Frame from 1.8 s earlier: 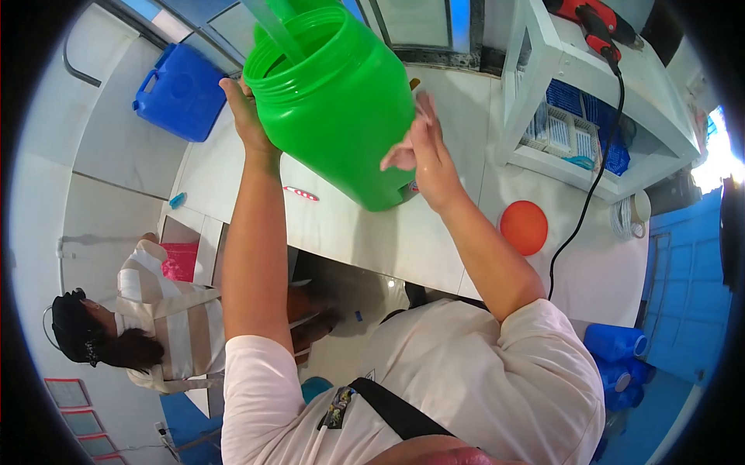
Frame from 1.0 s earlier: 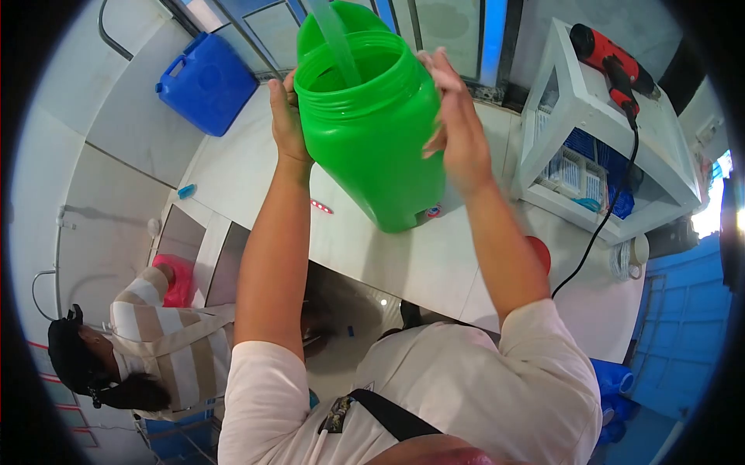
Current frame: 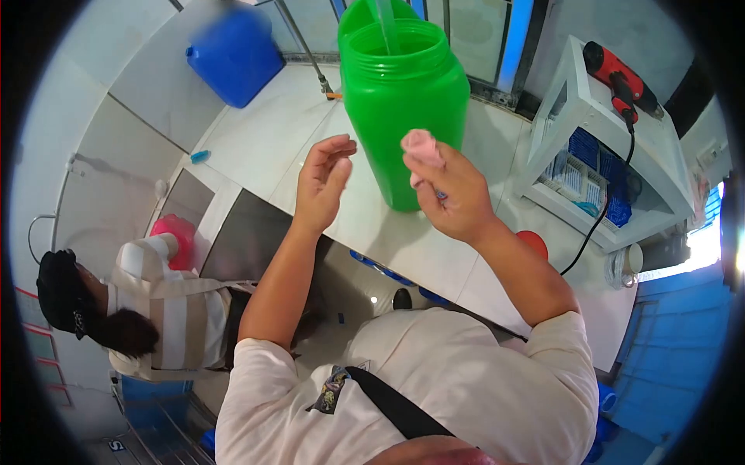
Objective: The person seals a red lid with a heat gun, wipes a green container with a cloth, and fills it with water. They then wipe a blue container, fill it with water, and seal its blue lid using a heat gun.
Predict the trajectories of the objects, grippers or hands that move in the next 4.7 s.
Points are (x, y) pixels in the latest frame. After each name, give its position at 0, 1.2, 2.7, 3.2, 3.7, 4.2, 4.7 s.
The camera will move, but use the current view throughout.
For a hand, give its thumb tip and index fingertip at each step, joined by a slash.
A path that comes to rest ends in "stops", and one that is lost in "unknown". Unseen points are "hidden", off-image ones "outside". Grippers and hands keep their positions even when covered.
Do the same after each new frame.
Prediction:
green plastic water container: (405, 107) (405, 107) (411, 117) (407, 109) (407, 99) (412, 108) (423, 125)
pink cloth: (423, 151) (413, 239) (330, 58) (329, 49) (341, 42) (344, 130) (333, 76)
left hand: (347, 158)/(341, 128) (384, 239)/(399, 199) (333, 52)/(355, 56) (324, 59)/(343, 50) (315, 52)/(361, 30) (351, 133)/(378, 131) (333, 85)/(354, 66)
right hand: (419, 186)/(404, 160) (400, 200)/(369, 175) (466, 118)/(473, 77) (463, 120)/(474, 78) (465, 121)/(480, 80) (468, 126)/(481, 80) (480, 132)/(489, 89)

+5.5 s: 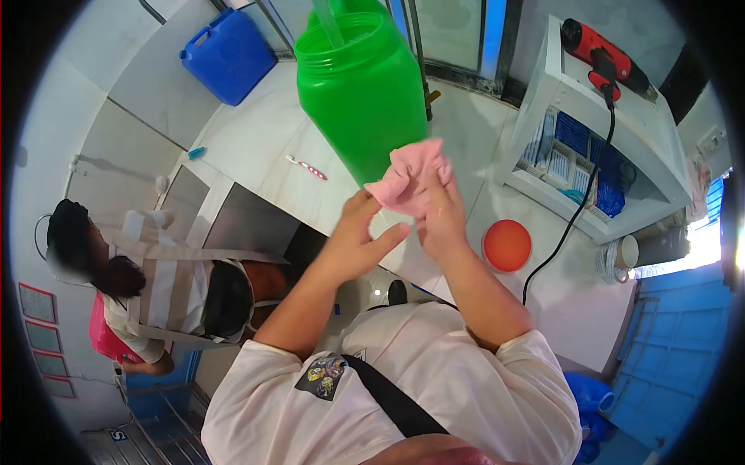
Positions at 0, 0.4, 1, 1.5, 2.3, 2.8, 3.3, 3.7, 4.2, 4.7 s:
pink cloth: (412, 177) (404, 25) (428, 64) (445, 132) (424, 83) (392, 21) (432, 137) (435, 134) hidden hidden
orange valve handle: (433, 96) (437, 99) (441, 102) (444, 104) hidden hidden (438, 101) (438, 101) (441, 108) (444, 113)
left hand: (397, 222)/(395, 186) (316, 105)/(287, 80) (315, 111)/(290, 79) (316, 114)/(294, 81) stops
right hand: (437, 165)/(426, 149) (400, 46)/(406, 11) (424, 68)/(427, 53) (440, 107)/(442, 99) (427, 105)/(424, 92) (387, 60)/(383, 25) (430, 135)/(430, 120) (430, 145)/(428, 126) (433, 103)/(440, 85) (444, 124)/(447, 105)

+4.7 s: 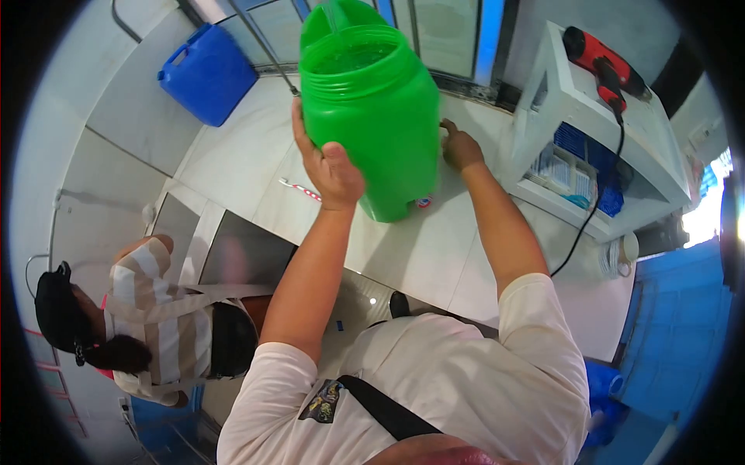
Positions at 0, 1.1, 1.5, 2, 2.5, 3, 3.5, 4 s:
green plastic water container: (372, 126) (373, 132) (373, 132) (373, 132) (373, 132) (381, 133) (362, 131) (448, 314)
red round lid: (521, 252) (521, 252) (530, 260) (391, 49) (392, 69) (394, 53) (396, 79) (573, 457)
left hand: (334, 146)/(300, 102) (512, 280)/(509, 229) (525, 291)/(545, 239) (428, 56)/(388, 36) (425, 35)/(406, 37) (400, 88)/(396, 18) (344, 27)/(354, 18) (394, 179)/(400, 151)
right hand: (445, 137)/(446, 117) (668, 155)/(670, 150) (663, 263)/(667, 245) (598, 283)/(593, 274) (506, 332)/(502, 316) (484, 267)/(481, 263) (447, 318)/(445, 310) (478, 386)/(511, 358)

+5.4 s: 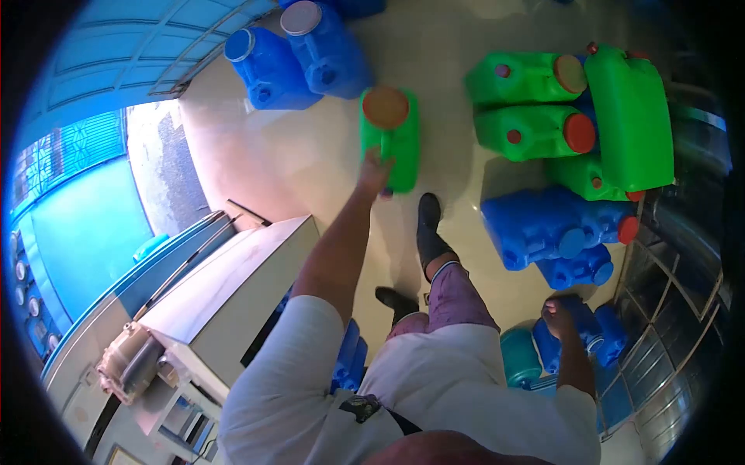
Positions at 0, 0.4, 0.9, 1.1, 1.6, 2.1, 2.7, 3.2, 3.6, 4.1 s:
green plastic water container: (390, 139) (399, 40) stops
blue plastic water container: (575, 267) (575, 267) (575, 267) (575, 267) (575, 267) (575, 267) (575, 267) (561, 276) (541, 302) (577, 336)
left hand: (393, 163)/(381, 152) (296, 245)/(289, 230) (267, 282)/(268, 270) (250, 234)/(251, 219) (322, 188)/(330, 171) (344, 184)/(350, 167) (369, 193)/(364, 166) (439, 175)/(435, 153) (453, 175)/(446, 154) (495, 277)/(500, 253)
right hand: (544, 310)/(547, 303) (478, 227)/(480, 218) (427, 231)/(434, 217) (435, 275)/(446, 266) (389, 356)/(397, 353) (416, 357)/(420, 354) (549, 296)/(547, 294) (540, 287)/(540, 293) (532, 323)/(528, 330) (579, 394)/(586, 391)

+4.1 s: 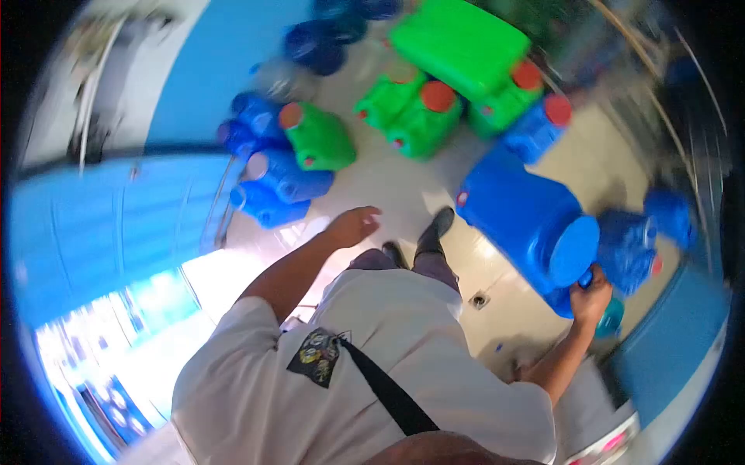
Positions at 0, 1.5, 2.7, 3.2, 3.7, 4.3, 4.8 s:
blue plastic water container: (530, 227) outside outside stops
left hand: (375, 227)/(377, 213) outside outside outside outside outside outside
right hand: (576, 276)/(585, 267) outside (275, 453)/(275, 449) (272, 459)/(271, 457) outside outside outside

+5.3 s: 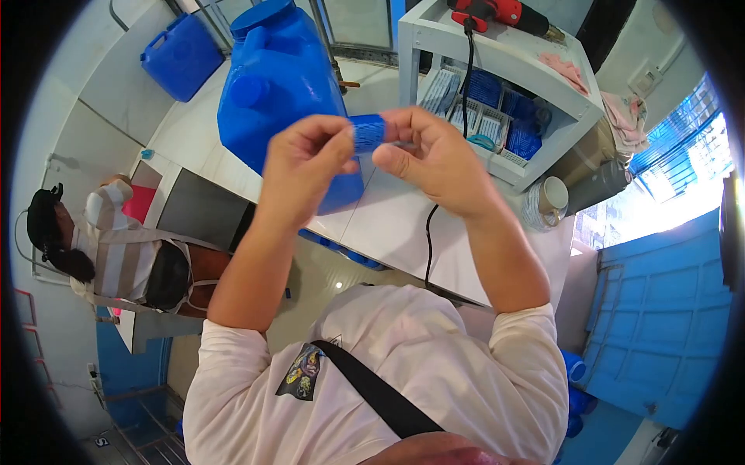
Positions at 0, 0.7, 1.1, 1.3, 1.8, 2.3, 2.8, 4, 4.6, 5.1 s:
blue plastic water container: (285, 99) (285, 99) (285, 99) (285, 99) (285, 99) (285, 99) (285, 99) (285, 99) (269, 111) (262, 125)
small blue shrink seal: (367, 133) (244, 92) (245, 94) (247, 93) (256, 97) (249, 89) stops
red and black heat gun: (503, 12) outside outside (553, 18) (579, 112) (465, 151) (457, 145) (530, 14) (462, 5) (492, 20)
left hand: (344, 136)/(346, 119) (233, 96)/(226, 75) (255, 105)/(247, 63) (255, 106)/(251, 68) (254, 103)/(270, 72) (238, 104)/(277, 56) (232, 131)/(237, 48) (247, 101)/(258, 52) (241, 59)/(248, 49) (239, 28)/(233, 29)
right hand: (383, 143)/(389, 132) outside (536, 14)/(516, 11) (555, 67)/(535, 42) (581, 184)/(567, 128) (483, 225)/(458, 169) (476, 216)/(446, 162) (526, 44)/(509, 53) outside (380, 163)/(389, 138)

